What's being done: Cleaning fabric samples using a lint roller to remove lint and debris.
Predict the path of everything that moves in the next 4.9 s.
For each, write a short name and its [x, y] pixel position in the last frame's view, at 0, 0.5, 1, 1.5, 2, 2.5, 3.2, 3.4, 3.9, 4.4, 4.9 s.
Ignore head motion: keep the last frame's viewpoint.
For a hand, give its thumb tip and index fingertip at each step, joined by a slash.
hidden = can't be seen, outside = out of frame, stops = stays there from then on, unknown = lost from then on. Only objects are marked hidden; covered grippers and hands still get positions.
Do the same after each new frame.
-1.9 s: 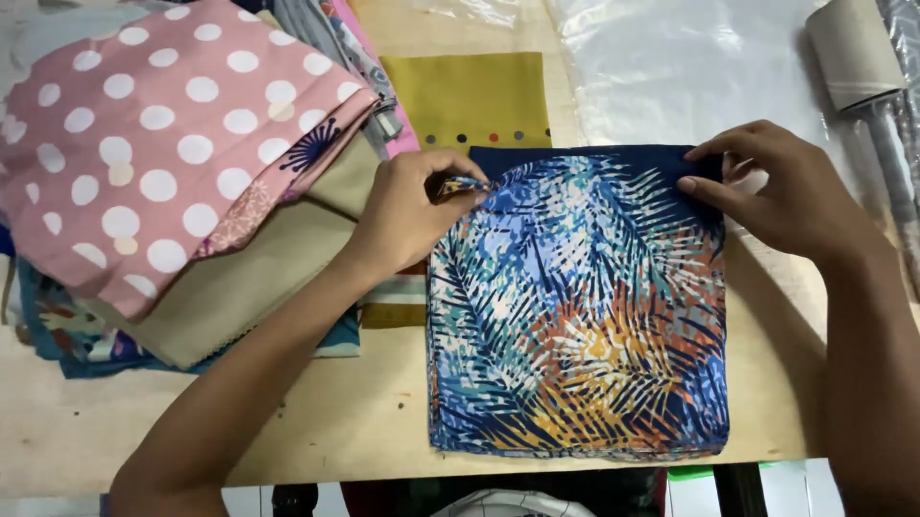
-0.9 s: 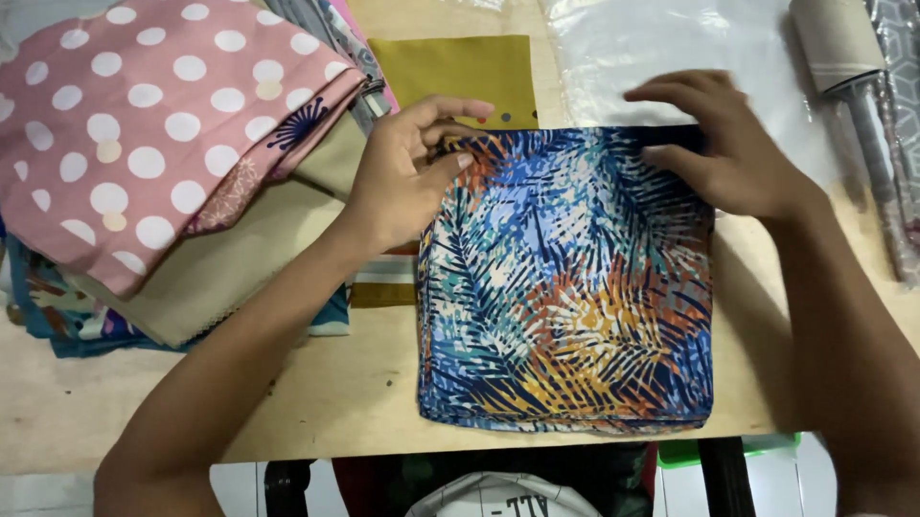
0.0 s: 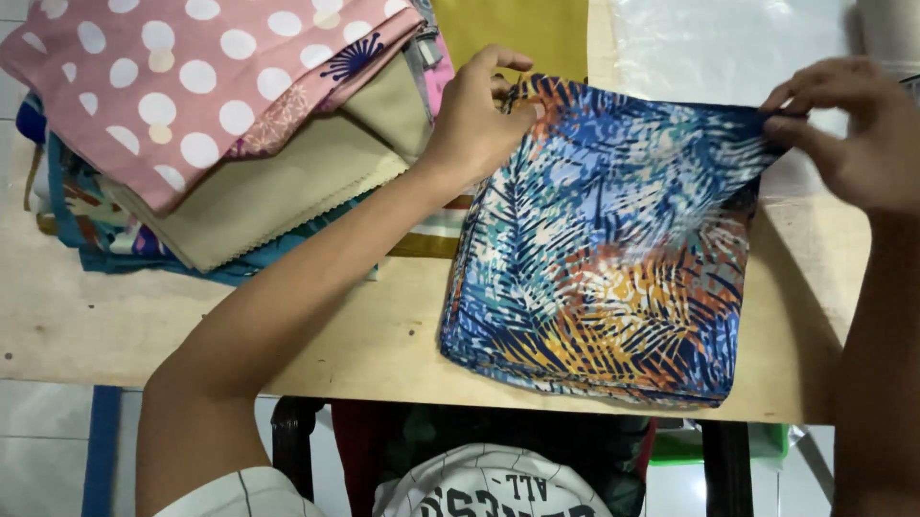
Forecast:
blue palm-leaf print fabric: [609, 244] [609, 240] [617, 229] [616, 234] [611, 241] [610, 240] [607, 240] [604, 241] [602, 243] [596, 234] [591, 245]
left hand: [542, 101]/[529, 66] [518, 259]/[479, 266] [509, 277]/[518, 260] [488, 288]/[487, 252] [538, 103]/[536, 53] [521, 92]/[517, 82] [514, 105]/[524, 108] [504, 110]/[504, 110] [512, 135]/[524, 124] [486, 95]/[498, 58] [546, 334]/[541, 241]
right hand: [757, 118]/[775, 120] [717, 70]/[722, 89] [720, 60]/[742, 58] [729, 85]/[747, 61] [730, 97]/[732, 81] [741, 101]/[740, 84] [736, 104]/[742, 82] [725, 116]/[739, 87] [713, 133]/[732, 103] [718, 110]/[710, 84] [614, 333]/[652, 250]

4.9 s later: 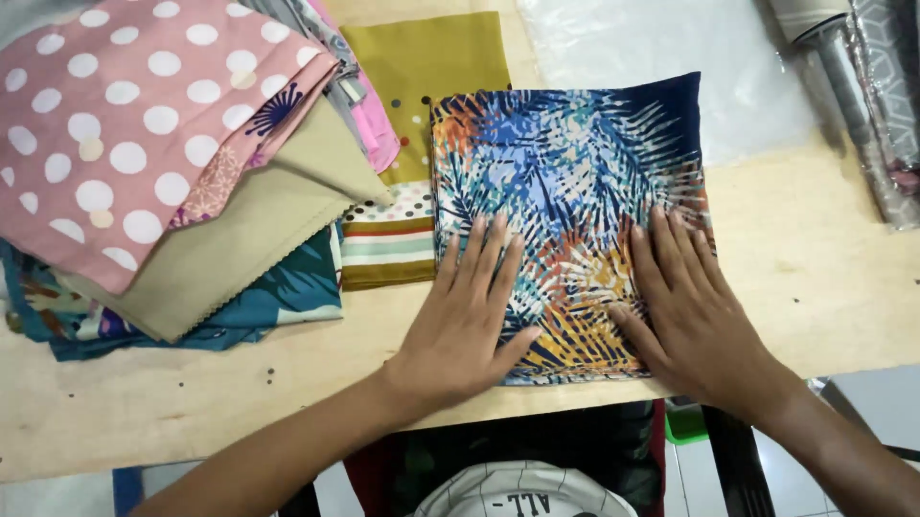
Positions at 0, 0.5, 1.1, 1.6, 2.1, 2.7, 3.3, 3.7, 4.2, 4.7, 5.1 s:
blue palm-leaf print fabric: [571, 234] [575, 232] [565, 262] [564, 264] [579, 240] [587, 233] [592, 233] [587, 230] [560, 182] [553, 185] [572, 229]
left hand: [543, 328]/[522, 239] [538, 152]/[519, 74] [503, 200]/[466, 119] [499, 203]/[458, 121] [520, 184]/[507, 93] [474, 136]/[464, 97] [463, 124]/[459, 111] [464, 117]/[459, 78] [466, 68]/[452, 66] [415, 54]/[439, 51] [443, 197]/[469, 153]
right hand: [609, 316]/[630, 229] [631, 123]/[654, 42] [600, 174]/[625, 91] [647, 135]/[675, 60] [725, 79]/[760, 15] [721, 92]/[731, 54] [701, 95]/[714, 80] [698, 101]/[694, 68] [653, 50]/[653, 41] [684, 44]/[677, 32] [732, 141]/[720, 127]

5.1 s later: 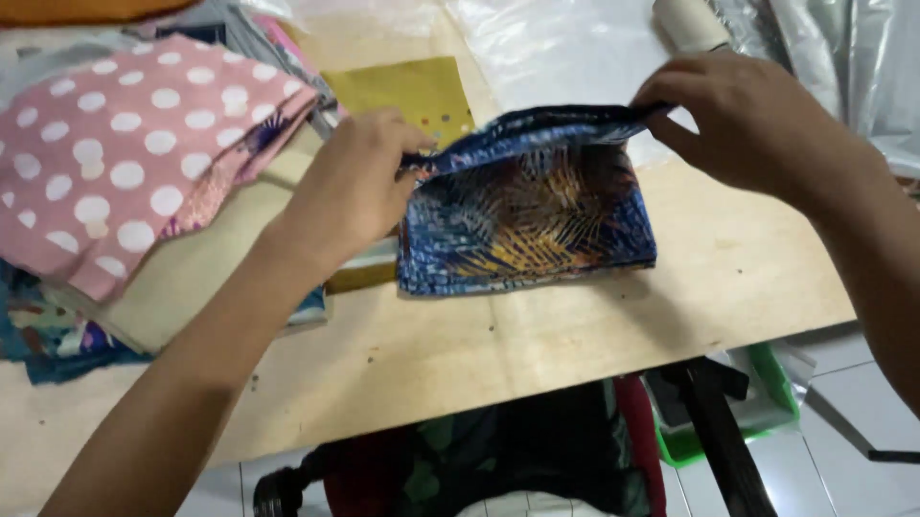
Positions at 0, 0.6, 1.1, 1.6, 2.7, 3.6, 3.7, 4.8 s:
blue palm-leaf print fabric: [528, 198] [531, 217] [532, 215] [527, 207] [531, 150] [530, 149] [532, 148] [546, 167]
lint roller: [701, 40] [701, 40] [701, 40] [701, 40] [701, 40] [598, 149] [631, 122] [591, 209]
left hand: [414, 182]/[434, 143] [422, 256]/[442, 255] [455, 259]/[458, 245] [516, 216]/[483, 143] [478, 210]/[449, 132] [485, 217]/[436, 139] [487, 221]/[437, 141] [493, 231]/[444, 144]
right hand: [650, 117]/[639, 107] [641, 249]/[639, 241] [629, 250]/[626, 219] [522, 225]/[531, 149] [684, 37]/[740, 23] [608, 185]/[614, 156] [637, 163]/[656, 134] [621, 240]/[631, 211]

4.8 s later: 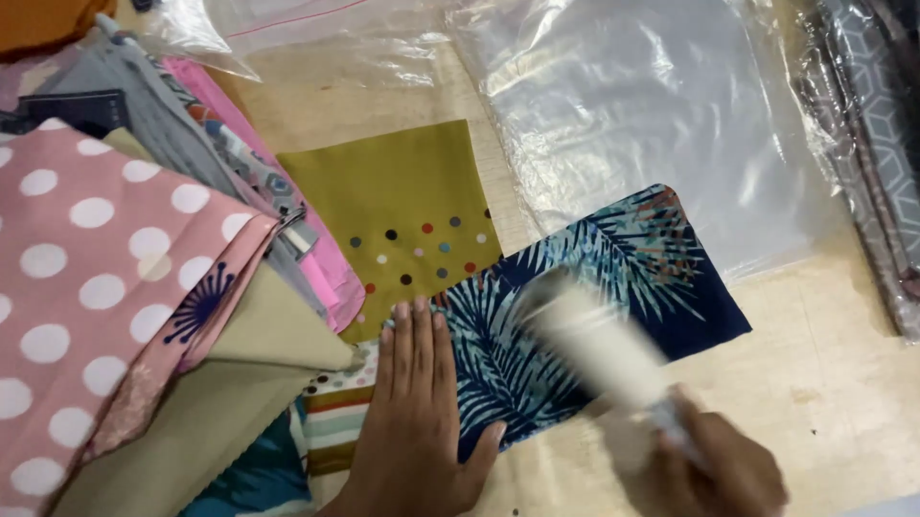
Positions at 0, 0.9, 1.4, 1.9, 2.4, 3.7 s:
blue palm-leaf print fabric: [575, 323] [580, 320] [570, 321] [567, 370] [560, 396] [544, 340]
lint roller: [630, 381] [641, 412] [635, 373] [731, 337] [648, 375] [700, 360]
left hand: [504, 419]/[441, 316] [512, 410]/[439, 325] [505, 419]/[443, 317] [507, 444]/[438, 348] [500, 447]/[425, 362] [499, 424]/[430, 321]
right hand: [666, 439]/[680, 388] [686, 405]/[706, 364] [677, 404]/[706, 377] [753, 438]/[788, 406] [686, 473]/[711, 428] [714, 439]/[741, 402]

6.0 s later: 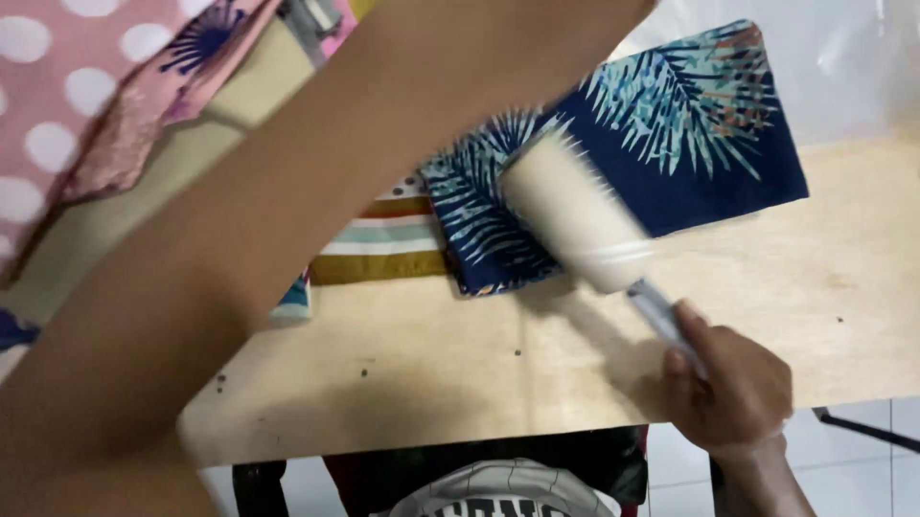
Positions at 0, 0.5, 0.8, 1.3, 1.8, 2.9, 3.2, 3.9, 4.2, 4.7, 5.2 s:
blue palm-leaf print fabric: hidden hidden hidden [606, 172] [595, 174] [605, 167] [606, 164] [615, 170] [608, 177] [603, 226] [603, 181]
lint roller: [611, 261] [567, 305] [656, 233] [652, 226] [731, 198] [767, 174] [723, 195] [715, 187] [779, 169] outside outside
right hand: [678, 352]/[687, 307] [629, 369]/[634, 324] [687, 310]/[720, 280] [678, 310]/[706, 269] [732, 281]/[734, 300] [784, 262]/[785, 257] [727, 268]/[733, 273] [752, 279]/[762, 253] [793, 275]/[806, 259] outside/[918, 114] [878, 40]/outside

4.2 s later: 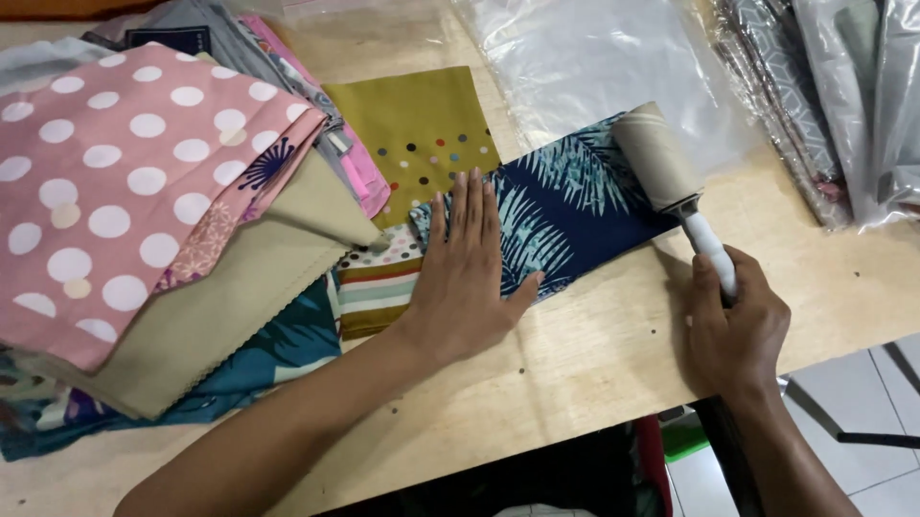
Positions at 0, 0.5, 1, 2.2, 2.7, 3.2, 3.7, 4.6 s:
blue palm-leaf print fabric: [553, 211] [552, 234] [552, 217] [539, 203] [536, 196] [527, 167] [525, 170] [522, 180]
lint roller: [676, 194] [714, 73] [681, 56] [681, 56] [681, 56] [681, 56] [679, 57] [613, 185]
left hand: [545, 273]/[491, 184] [504, 242]/[473, 171] [444, 208]/[427, 192] [470, 263]/[452, 264] [442, 223]/[454, 206] [450, 206]/[432, 135] [465, 230]/[445, 146] [465, 230]/[443, 150]
right hand: [705, 261]/[714, 251] [742, 127]/[753, 145] [704, 105]/[751, 60] [625, 234]/[656, 218] [632, 157]/[615, 128] [653, 93]/[650, 61] [667, 67]/[684, 58] [630, 178]/[637, 162]

